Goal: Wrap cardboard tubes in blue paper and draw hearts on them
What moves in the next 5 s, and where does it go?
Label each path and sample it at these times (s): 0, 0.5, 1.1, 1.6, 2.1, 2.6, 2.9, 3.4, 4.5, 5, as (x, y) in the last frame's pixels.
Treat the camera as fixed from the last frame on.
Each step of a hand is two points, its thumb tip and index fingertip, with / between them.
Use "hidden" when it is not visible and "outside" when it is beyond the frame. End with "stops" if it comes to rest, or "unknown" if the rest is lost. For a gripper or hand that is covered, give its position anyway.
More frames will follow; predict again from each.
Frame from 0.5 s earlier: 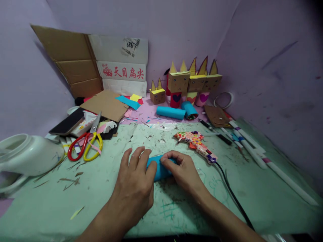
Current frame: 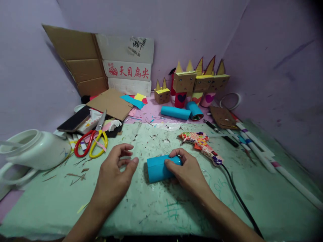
blue paper-wrapped cardboard tube: (164, 168) (164, 168) (165, 168) (164, 168) (165, 155) (156, 145) (158, 144) (148, 142) (155, 141) (159, 146)
left hand: (139, 156)/(134, 149) (154, 162)/(148, 151) (154, 161)/(146, 150) (151, 159)/(146, 150) (171, 173)/(164, 147) (166, 157)/(160, 145) (158, 158)/(160, 143) (151, 146)/(156, 144) (164, 156)/(160, 145) (167, 161)/(160, 154)
right hand: (166, 160)/(169, 157) (166, 162)/(170, 158) (172, 155)/(171, 149) (167, 161)/(170, 151) (170, 153)/(165, 148) (166, 151)/(173, 128) (144, 152)/(152, 128) (183, 120)/(165, 120) (154, 148)/(153, 136) (170, 125)/(168, 117)

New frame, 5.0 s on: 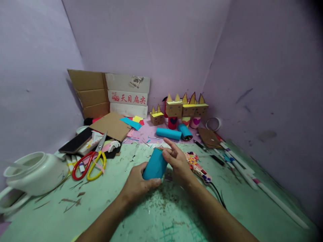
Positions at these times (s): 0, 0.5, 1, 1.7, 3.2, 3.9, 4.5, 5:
blue paper-wrapped cardboard tube: (155, 166) (157, 166) (156, 167) (160, 168) (151, 166) (139, 161) stops
colorful patterned hot glue gun: (193, 161) (193, 161) (193, 161) (193, 161) (193, 161) (191, 162) (185, 153) (177, 170)
left hand: (163, 180)/(156, 173) (163, 179)/(158, 170) (159, 186)/(161, 168) (164, 185)/(163, 169) (156, 167)/(157, 164) (147, 160)/(141, 163) (146, 159)/(140, 163) (151, 162)/(143, 160)
right hand: (164, 147)/(163, 139) (170, 144)/(160, 141) (149, 179)/(147, 157) (160, 164)/(154, 158) (155, 155)/(150, 157) (193, 155)/(197, 161) (180, 170)/(181, 165) (178, 181)/(172, 175)

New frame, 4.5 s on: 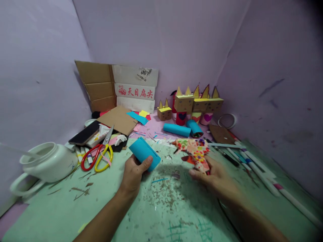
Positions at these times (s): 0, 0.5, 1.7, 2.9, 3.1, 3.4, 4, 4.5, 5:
blue paper-wrapped cardboard tube: (145, 155) (147, 155) (150, 157) (150, 157) (150, 157) (151, 158) (153, 158) (159, 159) (163, 161)
colorful patterned hot glue gun: (196, 151) (185, 167) (185, 169) (186, 171) (186, 171) (186, 170) (198, 154) (205, 157) (205, 157)
left hand: (153, 155)/(147, 158) (158, 158)/(150, 155) (162, 162)/(152, 156) (162, 161)/(152, 155) (162, 162)/(152, 155) (164, 163)/(154, 155) (160, 159)/(154, 161) (162, 160)/(161, 155) (164, 163)/(164, 154)
right hand: (190, 169)/(191, 163) (187, 180)/(180, 173) (188, 181)/(179, 165) (189, 181)/(180, 167) (189, 182)/(180, 167) (189, 182)/(180, 167) (197, 160)/(203, 168) (187, 152)/(186, 140) (170, 170)/(167, 154)

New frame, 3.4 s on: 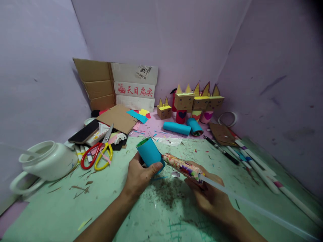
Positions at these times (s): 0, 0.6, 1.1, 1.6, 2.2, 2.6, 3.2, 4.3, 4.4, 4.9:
blue paper-wrapped cardboard tube: (150, 156) (153, 157) (159, 157) (163, 159) (164, 161) (164, 162) (167, 165) (161, 163) (161, 164) (162, 166)
colorful patterned hot glue gun: (185, 168) (198, 152) (200, 156) stops
left hand: (164, 161)/(153, 154) (160, 157)/(154, 160) (162, 159)/(160, 153) (164, 161)/(163, 152) (165, 162)/(163, 152) (167, 163)/(166, 153) (169, 168)/(169, 155) (164, 164)/(162, 154) (164, 165)/(161, 153) (165, 168)/(163, 154)
right hand: (188, 180)/(180, 165) (196, 158)/(203, 166) (186, 151)/(185, 138) (170, 168)/(167, 152) (172, 169)/(166, 153) (172, 164)/(168, 153) (173, 156)/(170, 147) (167, 165)/(173, 165) stops

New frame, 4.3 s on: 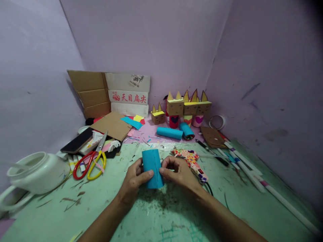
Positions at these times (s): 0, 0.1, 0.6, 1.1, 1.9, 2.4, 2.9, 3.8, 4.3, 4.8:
blue paper-wrapped cardboard tube: (153, 169) (153, 170) (153, 172) (153, 173) (151, 170) (150, 170) (146, 164) (152, 169) (156, 171) (168, 164)
left hand: (155, 170)/(154, 160) (155, 171)/(154, 159) (156, 174)/(155, 160) (156, 176)/(155, 163) (155, 170)/(152, 160) (155, 171)/(151, 159) (151, 165)/(144, 157) (158, 184)/(157, 163) (148, 168)/(146, 169) (142, 163)/(135, 179)
right hand: (158, 171)/(164, 171) (159, 171)/(164, 171) (159, 172)/(164, 172) (159, 174)/(165, 174) (159, 175)/(163, 172) (159, 181)/(162, 172) (160, 173)/(162, 165) (164, 176)/(157, 157) (153, 181)/(151, 154) (175, 149)/(163, 151)

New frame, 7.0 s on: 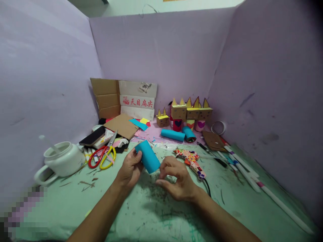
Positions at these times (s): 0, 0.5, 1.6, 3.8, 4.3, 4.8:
blue paper-wrapped cardboard tube: (148, 157) (152, 162) (159, 164) (154, 123) stops
left hand: (145, 150)/(145, 143) (147, 154)/(150, 145) (145, 155)/(142, 165) unknown
right hand: (155, 180)/(160, 183) (163, 160)/(164, 157) (158, 164)/(158, 152) unknown

